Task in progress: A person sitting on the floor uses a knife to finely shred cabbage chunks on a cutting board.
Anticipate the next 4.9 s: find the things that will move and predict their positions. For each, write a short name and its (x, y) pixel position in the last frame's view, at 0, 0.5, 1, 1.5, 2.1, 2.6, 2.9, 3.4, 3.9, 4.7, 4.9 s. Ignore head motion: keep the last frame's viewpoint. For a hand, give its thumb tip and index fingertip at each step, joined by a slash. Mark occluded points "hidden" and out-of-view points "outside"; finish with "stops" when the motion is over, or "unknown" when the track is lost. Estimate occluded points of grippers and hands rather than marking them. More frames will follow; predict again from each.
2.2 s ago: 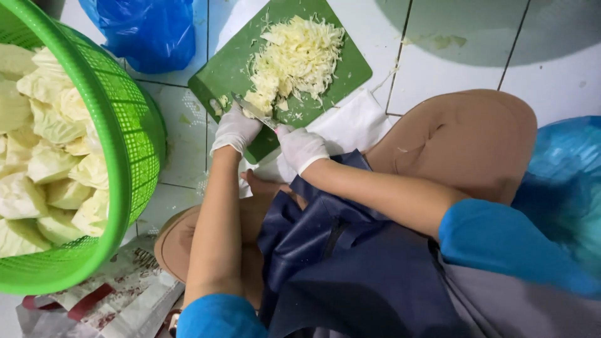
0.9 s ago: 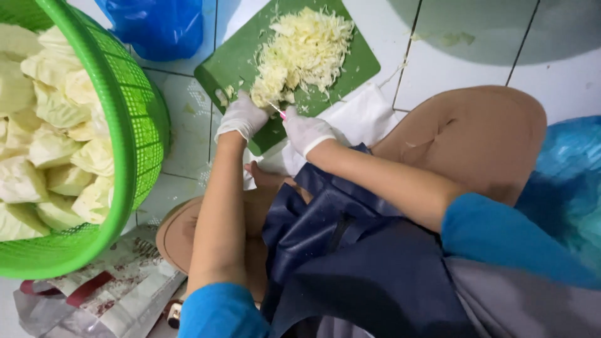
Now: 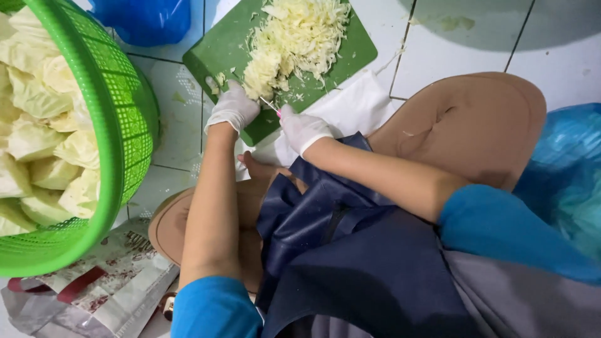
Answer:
pink-handled knife: (270, 105) (267, 105) (267, 93) (269, 100) (266, 95) (264, 100) (266, 97) (266, 97) (267, 103) (262, 81) (262, 80)
small cabbage chunk: (252, 94) (249, 94) (251, 98) (250, 96) (250, 93) (249, 93) (249, 95) (250, 94) (249, 94) (218, 108) (229, 95)
left hand: (256, 99)/(237, 94) (255, 100)/(236, 94) (252, 113)/(242, 106) (248, 113)/(235, 97) (250, 114)/(235, 95) (252, 112)/(238, 95) (252, 115)/(234, 94) (252, 117)/(232, 97) (256, 115)/(236, 96) (223, 114)/(224, 110) (229, 105)/(226, 99)
right hand: (289, 122)/(292, 122) (277, 115)/(289, 122) (277, 104)/(288, 103) (285, 111)/(288, 110) (289, 117)/(289, 110) (273, 105)/(286, 110) (280, 100)/(292, 110) (276, 109)/(287, 110) (277, 114)/(286, 117) (275, 93)/(287, 96) (273, 94)/(285, 93)

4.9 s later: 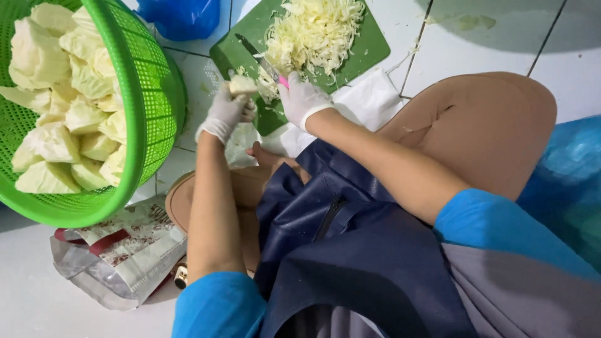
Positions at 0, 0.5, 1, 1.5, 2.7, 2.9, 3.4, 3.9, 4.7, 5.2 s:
pink-handled knife: (271, 71) (272, 103) (274, 98) (268, 108) (274, 94) (272, 92) (256, 82) (266, 79) (346, 2) outside
green cutting board: (300, 53) (300, 53) (300, 53) (300, 53) (300, 53) (300, 53) (300, 53) (300, 53) (277, 44) (266, 73)
small cabbage chunk: (242, 85) (247, 101) (260, 95) (260, 96) (255, 99) (209, 77) hidden hidden hidden hidden
pile of shredded cabbage: (313, 36) (313, 36) (313, 36) (313, 36) (313, 36) (313, 36) (313, 36) (313, 36) (293, 34) (277, 53)
left hand: (242, 95)/(240, 89) (248, 111)/(245, 108) (263, 103)/(258, 106) (266, 105)/(263, 107) (263, 102)/(249, 98) (222, 73)/(219, 73) (199, 61)/(180, 32) (238, 107)/(241, 48) (244, 100)/(243, 105) (228, 133)/(230, 135)
right hand: (279, 85)/(293, 85) (284, 117)/(295, 115) (289, 112)/(296, 112) (293, 125)/(293, 121) (285, 107)/(296, 108) (286, 105)/(297, 105) (272, 95)/(285, 93) (278, 85)/(285, 98) (352, 44)/(363, 22) (374, 25)/(376, 9)

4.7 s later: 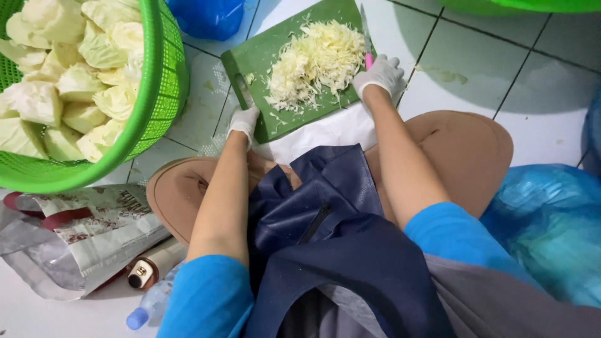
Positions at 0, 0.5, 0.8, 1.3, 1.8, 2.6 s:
pink-handled knife: (367, 47) (394, 18) (468, 7) (519, 3) outside outside
green cutting board: (302, 66) (295, 81) (306, 97) outside outside (307, 87)
pile of shredded cabbage: (316, 63) (306, 70) (316, 83) hidden hidden hidden
left hand: (256, 108)/(253, 113) (238, 131)/(239, 133) (243, 179)/(235, 168) (180, 11)/outside outside (232, 148)/(225, 131)
right hand: (366, 80)/(377, 66) (395, 62)/(397, 52) (473, 63)/(469, 51) (512, 55)/(506, 42) (505, 31)/(502, 22) (528, 15)/outside

